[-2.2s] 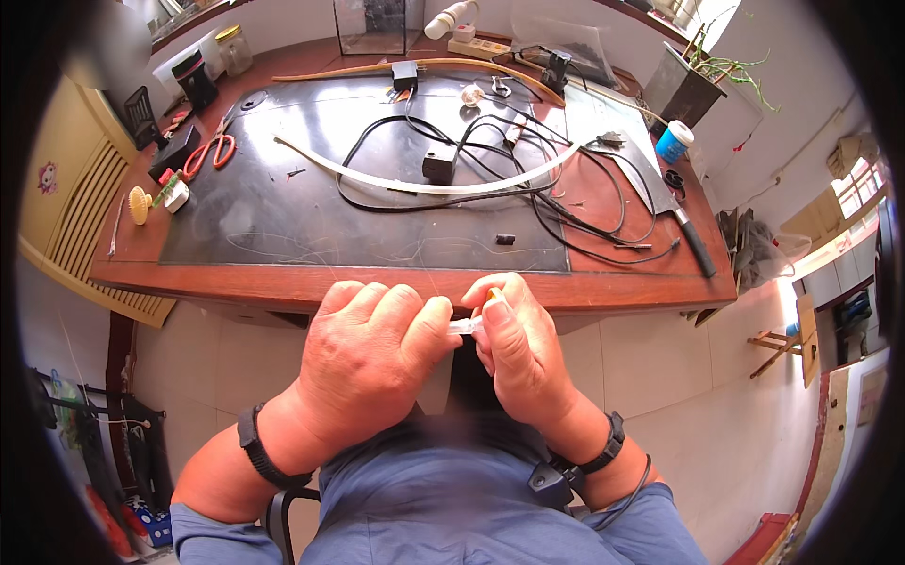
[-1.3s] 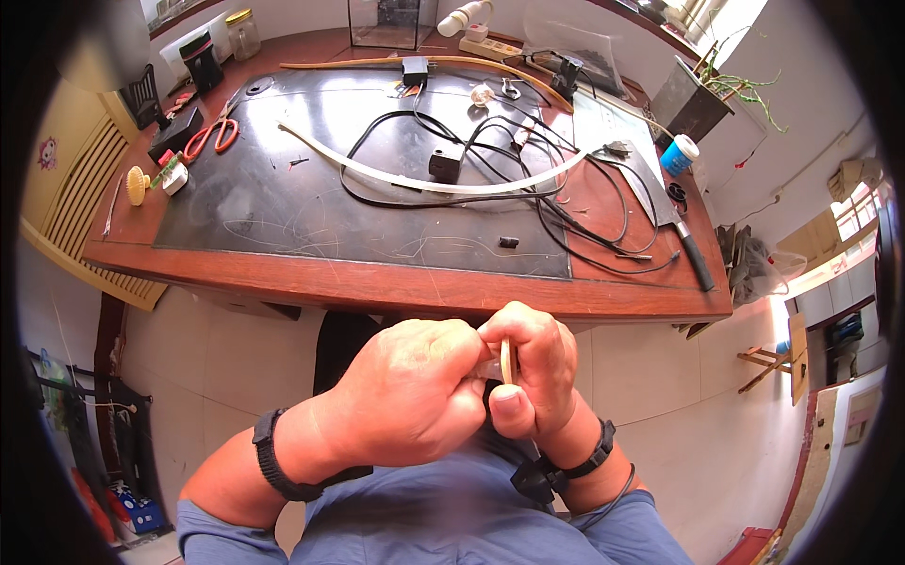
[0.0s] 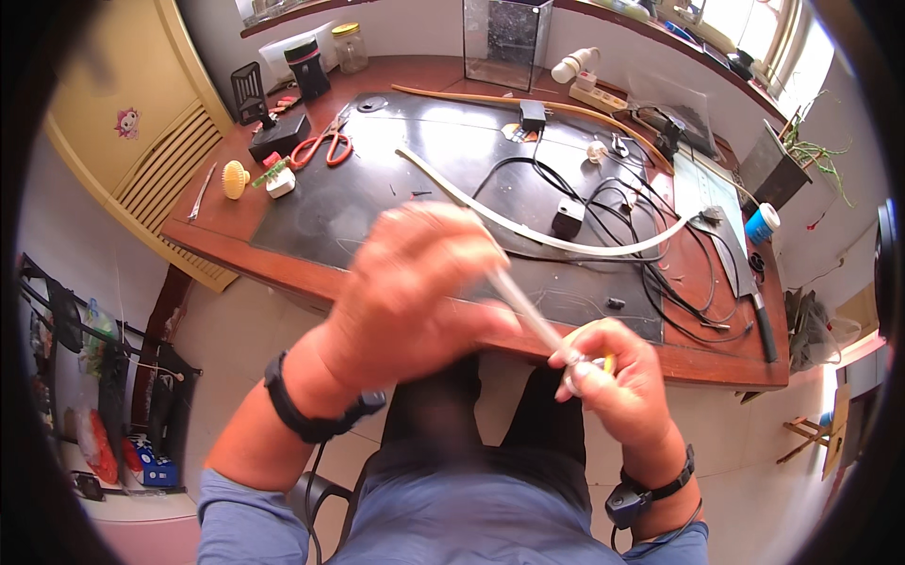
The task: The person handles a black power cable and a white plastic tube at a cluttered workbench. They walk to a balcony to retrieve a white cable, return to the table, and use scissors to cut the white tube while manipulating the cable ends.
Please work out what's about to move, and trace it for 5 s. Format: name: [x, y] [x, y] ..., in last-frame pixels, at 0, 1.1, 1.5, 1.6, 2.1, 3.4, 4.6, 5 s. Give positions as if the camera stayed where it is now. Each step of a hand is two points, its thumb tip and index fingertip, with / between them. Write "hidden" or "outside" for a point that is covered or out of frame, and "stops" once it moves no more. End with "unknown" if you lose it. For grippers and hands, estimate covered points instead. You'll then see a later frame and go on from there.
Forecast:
red-handled scissors: [330, 136] [328, 141] [332, 149] [329, 152] [347, 136] [567, 334] [579, 355] [580, 354]
short translucent tube with round yellow fitting: [540, 328] [601, 287] [601, 281] [601, 279] [627, 258] [657, 257] [665, 267] [663, 268]
left hand: [505, 305]/[481, 261] [330, 156]/[310, 149] [324, 163]/[309, 153] [321, 162]/[305, 154] [356, 168]/[350, 144] [539, 359]/[576, 303] [544, 379]/[581, 344] [544, 377]/[583, 342]
right hand: [575, 367]/[570, 359] [605, 326]/[592, 321] [606, 322]/[592, 313] [608, 321]/[593, 311] [633, 294]/[611, 299] [617, 318]/[632, 296] [651, 334]/[641, 299] [631, 328]/[639, 301]

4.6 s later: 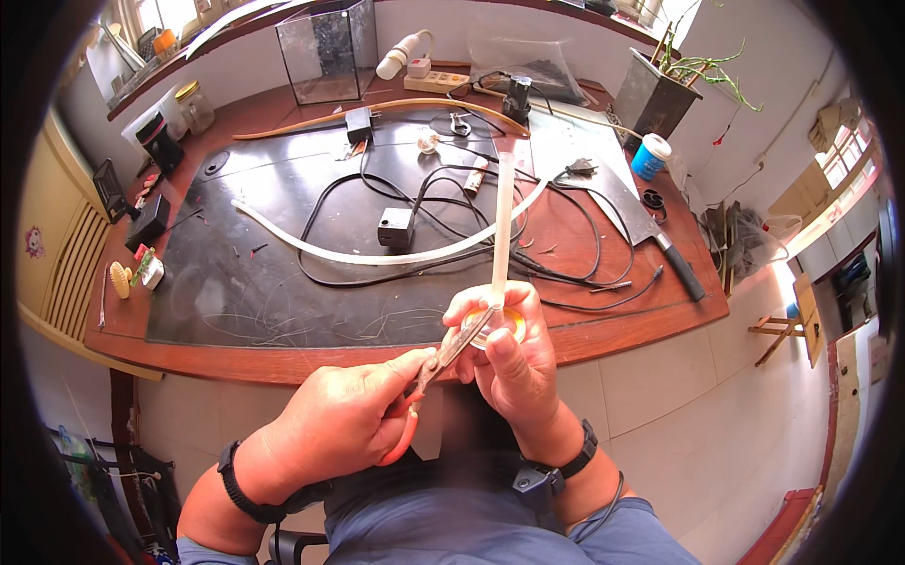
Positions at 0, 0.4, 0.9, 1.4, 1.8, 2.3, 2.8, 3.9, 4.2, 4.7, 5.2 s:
red-handled scissors: [423, 381] [422, 380] [417, 380] [417, 373] [413, 361] [412, 366] [405, 360] [413, 365] [410, 370] [402, 375] [403, 373]
short translucent tube with round yellow fitting: [502, 254] [503, 256] [485, 256] [477, 253] [478, 254] [476, 255] [460, 261] [464, 258] [463, 255] [447, 263] [441, 263]
left hand: [408, 407]/[433, 363] [407, 406]/[433, 362] [400, 401]/[422, 351] [403, 389]/[418, 337] [397, 379]/[410, 325] [393, 384]/[415, 329] [368, 371]/[407, 320] [387, 384]/[414, 328] [389, 388]/[414, 334] [376, 393]/[405, 346] [383, 393]/[407, 342]
right hand: [498, 339]/[487, 296] [476, 337]/[486, 299] [461, 333]/[469, 309] [471, 331]/[466, 309] [477, 327]/[465, 313] [490, 330]/[467, 322] [475, 332]/[466, 329] [492, 329]/[463, 319] [479, 341]/[465, 319] [444, 348]/[448, 327] [441, 347]/[451, 338]

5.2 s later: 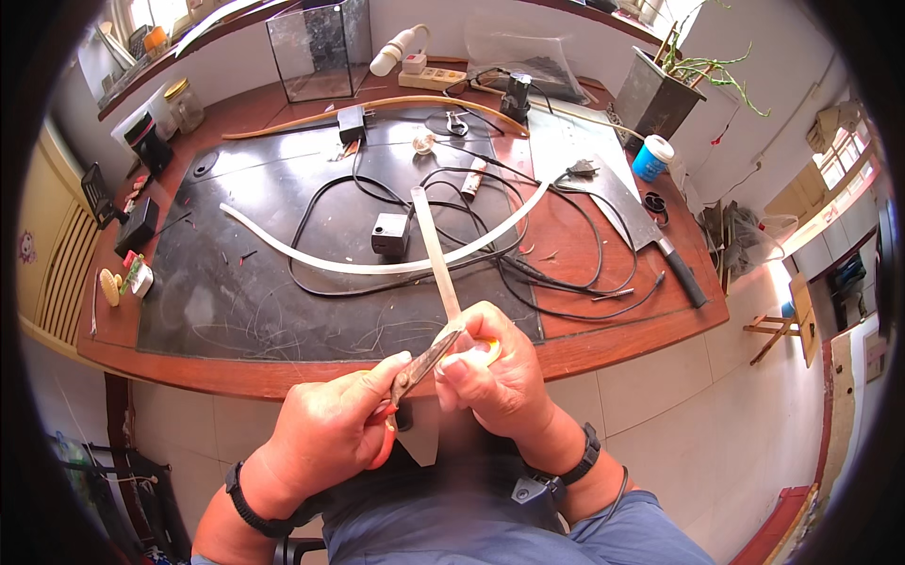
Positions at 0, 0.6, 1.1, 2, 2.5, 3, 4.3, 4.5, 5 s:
red-handled scissors: [400, 387] [386, 398] [394, 396] [216, 300] [201, 299] stops
short translucent tube with round yellow fitting: [440, 274] [431, 280] [431, 281] [415, 290] [395, 319] [419, 378] [436, 440] [431, 438] [431, 421]
left hand: [380, 406]/[404, 356] [373, 434]/[401, 378] [383, 433]/[412, 376] [226, 320]/[202, 306] [257, 315]/[242, 292] [396, 396]/[391, 377] [426, 458]/[423, 449] [422, 452]/[413, 442] [426, 424]/[412, 422]
right hand: [441, 363]/[450, 351] [406, 369]/[443, 346] [427, 366]/[446, 350] [483, 304]/[450, 334] [469, 316]/[435, 357] [407, 374]/[417, 383] [426, 480]/[432, 410] [412, 473]/[429, 405] [401, 455]/[436, 388]

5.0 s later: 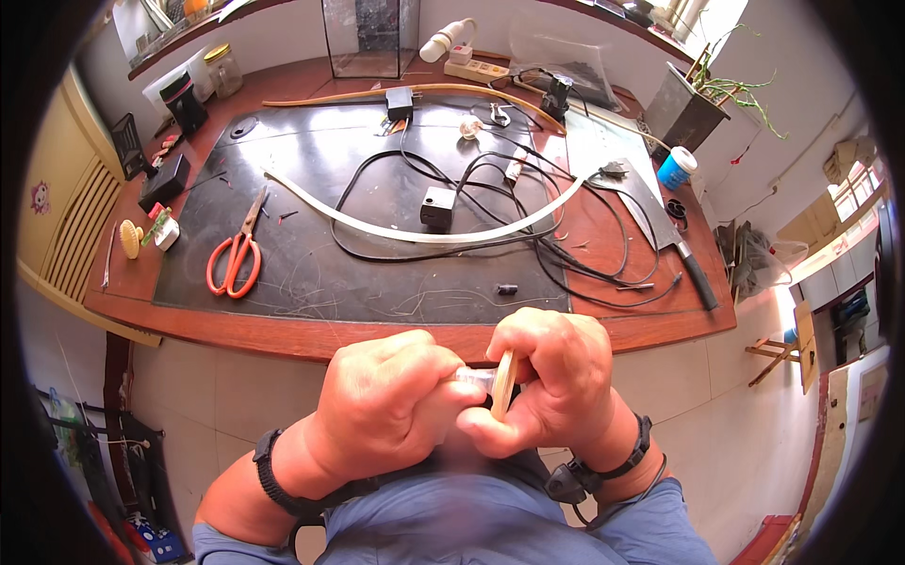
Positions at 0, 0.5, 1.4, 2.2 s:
short translucent tube with round yellow fitting: [477, 379] [487, 397] [482, 360] [492, 381]
left hand: [468, 383]/[456, 380] [480, 424]/[435, 423] [469, 366]/[462, 361] [477, 413]/[451, 399]
right hand: [442, 412]/[490, 342] [502, 398]/[469, 368] [461, 380]/[507, 324] [496, 363]/[476, 358]

